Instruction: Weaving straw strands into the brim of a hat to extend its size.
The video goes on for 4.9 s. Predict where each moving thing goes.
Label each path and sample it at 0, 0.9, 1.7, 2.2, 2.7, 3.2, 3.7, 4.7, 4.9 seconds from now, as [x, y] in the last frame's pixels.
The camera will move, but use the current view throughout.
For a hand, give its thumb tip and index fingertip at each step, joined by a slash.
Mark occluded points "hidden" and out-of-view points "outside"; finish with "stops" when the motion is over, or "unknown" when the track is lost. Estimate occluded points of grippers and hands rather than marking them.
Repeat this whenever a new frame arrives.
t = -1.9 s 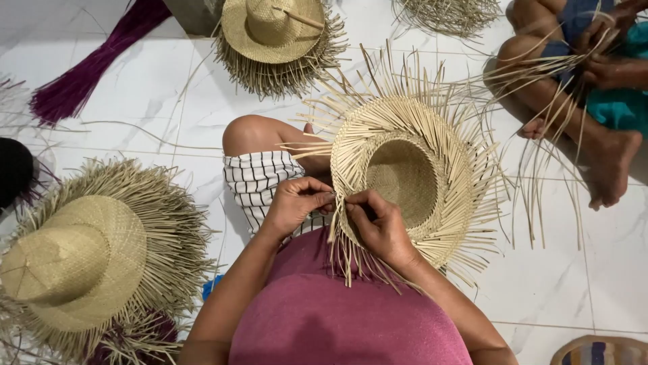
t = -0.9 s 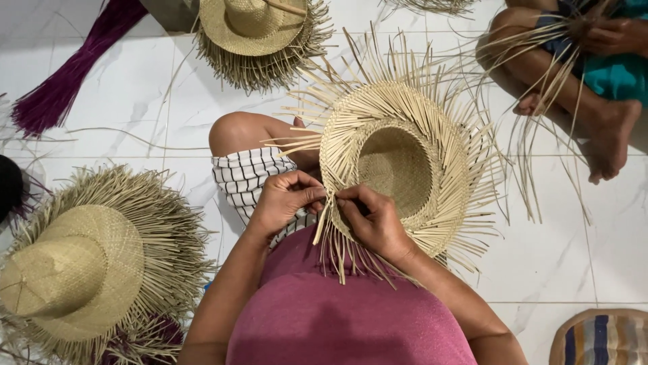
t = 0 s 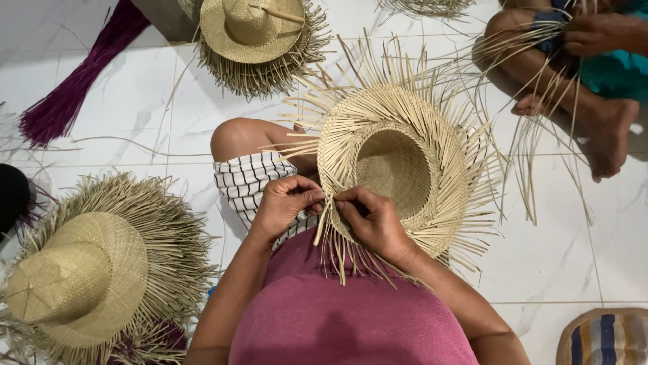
pale unfinished straw hat with loose brim strands: [392, 173] [390, 165] [380, 150] [376, 150] [372, 150] [372, 150] [368, 145] stops
left hand: [322, 193]/[318, 190] [305, 177]/[312, 195] [313, 174]/[313, 169] [314, 177]/[311, 169] [306, 173]/[307, 170] [309, 169]/[309, 166] [311, 171]/[308, 164] [308, 183]/[314, 170] [309, 183]/[315, 171]
right hand: [341, 207]/[336, 200] [346, 187]/[334, 172] [340, 192]/[321, 173] [349, 206]/[330, 187] [349, 209]/[334, 192] [349, 207]/[335, 190] [339, 196]/[324, 184] stops

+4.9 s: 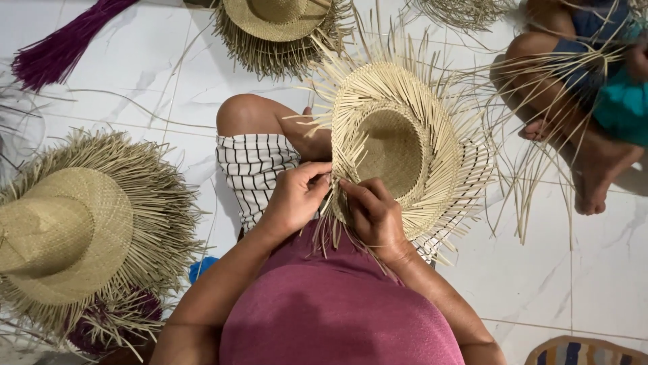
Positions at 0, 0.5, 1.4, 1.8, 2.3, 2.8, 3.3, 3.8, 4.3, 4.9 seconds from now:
left hand: [329, 179]/[336, 168] [325, 181]/[343, 174] [309, 250]/[330, 234] [327, 180]/[336, 170] [323, 190]/[327, 185] [335, 177]/[333, 173] [337, 175]/[330, 165] [325, 166]/[312, 152] [335, 188]/[330, 181] [327, 188]/[327, 184]

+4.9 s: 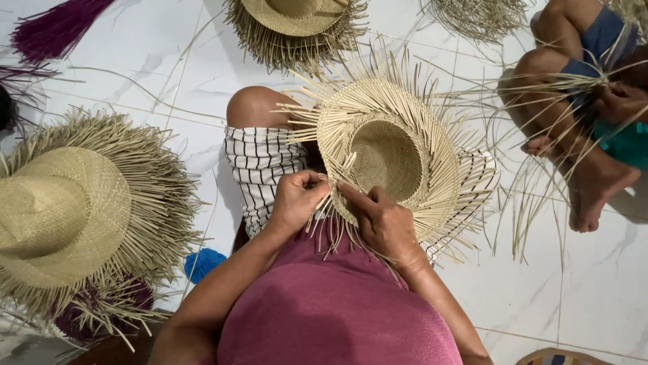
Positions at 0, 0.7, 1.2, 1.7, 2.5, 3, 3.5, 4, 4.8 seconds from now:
pale unfinished straw hat with loose brim strands: [388, 159] [391, 158] [388, 149] [388, 148] [354, 141] [352, 136] stops
left hand: [330, 187]/[330, 182] [325, 182]/[326, 180] [315, 154]/[310, 163] [323, 126]/[316, 139] [299, 172]/[291, 164] [295, 174]/[287, 150] [286, 154]/[284, 145] [290, 155]/[287, 149] [284, 163]/[295, 151]
right hand: [358, 205]/[339, 187] [373, 218]/[356, 199] [381, 204]/[370, 187] [368, 186]/[381, 171] [352, 194]/[355, 181] [307, 182]/[295, 168] [310, 183]/[293, 168] [309, 184]/[295, 170] [312, 183]/[303, 172]

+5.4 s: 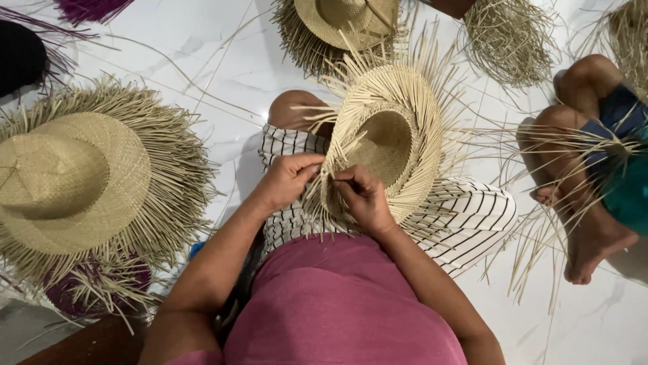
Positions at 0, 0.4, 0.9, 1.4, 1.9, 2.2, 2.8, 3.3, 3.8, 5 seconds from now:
left hand: [311, 169]/[326, 158] [317, 195]/[339, 172] [309, 166]/[318, 164] [317, 168]/[322, 171] [315, 222]/[323, 226] [310, 169]/[317, 174] [315, 182]/[323, 186] [316, 187]/[325, 192] [310, 177]/[314, 182] [310, 186]/[313, 186]

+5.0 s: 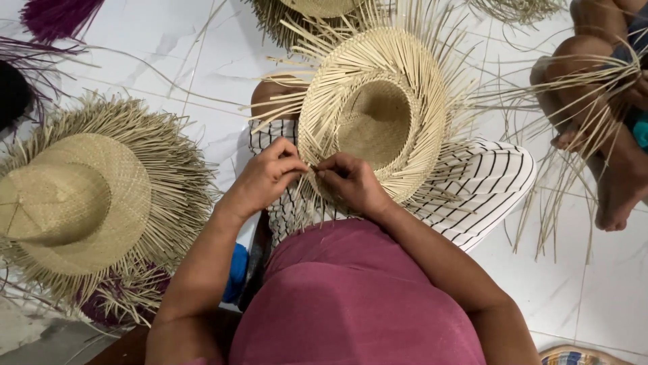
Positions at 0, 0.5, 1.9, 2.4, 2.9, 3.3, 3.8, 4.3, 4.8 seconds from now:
left hand: [301, 171]/[303, 170] [301, 178]/[309, 181] [298, 168]/[303, 160] [300, 162]/[299, 160] [301, 159]/[302, 160] [302, 159]/[298, 156] [286, 153]/[276, 148] [299, 160]/[300, 165] [296, 149]/[297, 152]
right hand: [320, 175]/[315, 167] [318, 177]/[314, 170] [323, 173]/[320, 166] [322, 174]/[319, 165] [320, 174]/[319, 167] [319, 176]/[316, 167] [328, 179]/[311, 166] [331, 183]/[307, 168] [337, 190]/[317, 176]

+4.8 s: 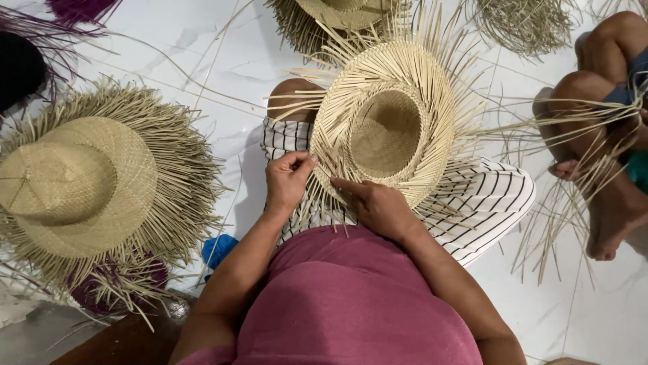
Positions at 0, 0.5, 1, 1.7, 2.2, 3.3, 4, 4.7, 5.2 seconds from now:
left hand: [313, 155]/[313, 158] [309, 157]/[311, 163] [311, 168]/[313, 162] [315, 165]/[313, 159] [320, 164]/[315, 160] [315, 175]/[325, 166] [306, 180]/[325, 177] [324, 188]/[326, 183] [326, 173]/[323, 168]
right hand: [350, 198]/[331, 183] [355, 199]/[333, 185] [345, 191]/[324, 179] [351, 189]/[331, 175] [350, 188]/[334, 172] [352, 190]/[339, 187] [345, 181]/[342, 173] [344, 182]/[339, 175] [341, 184]/[336, 177]

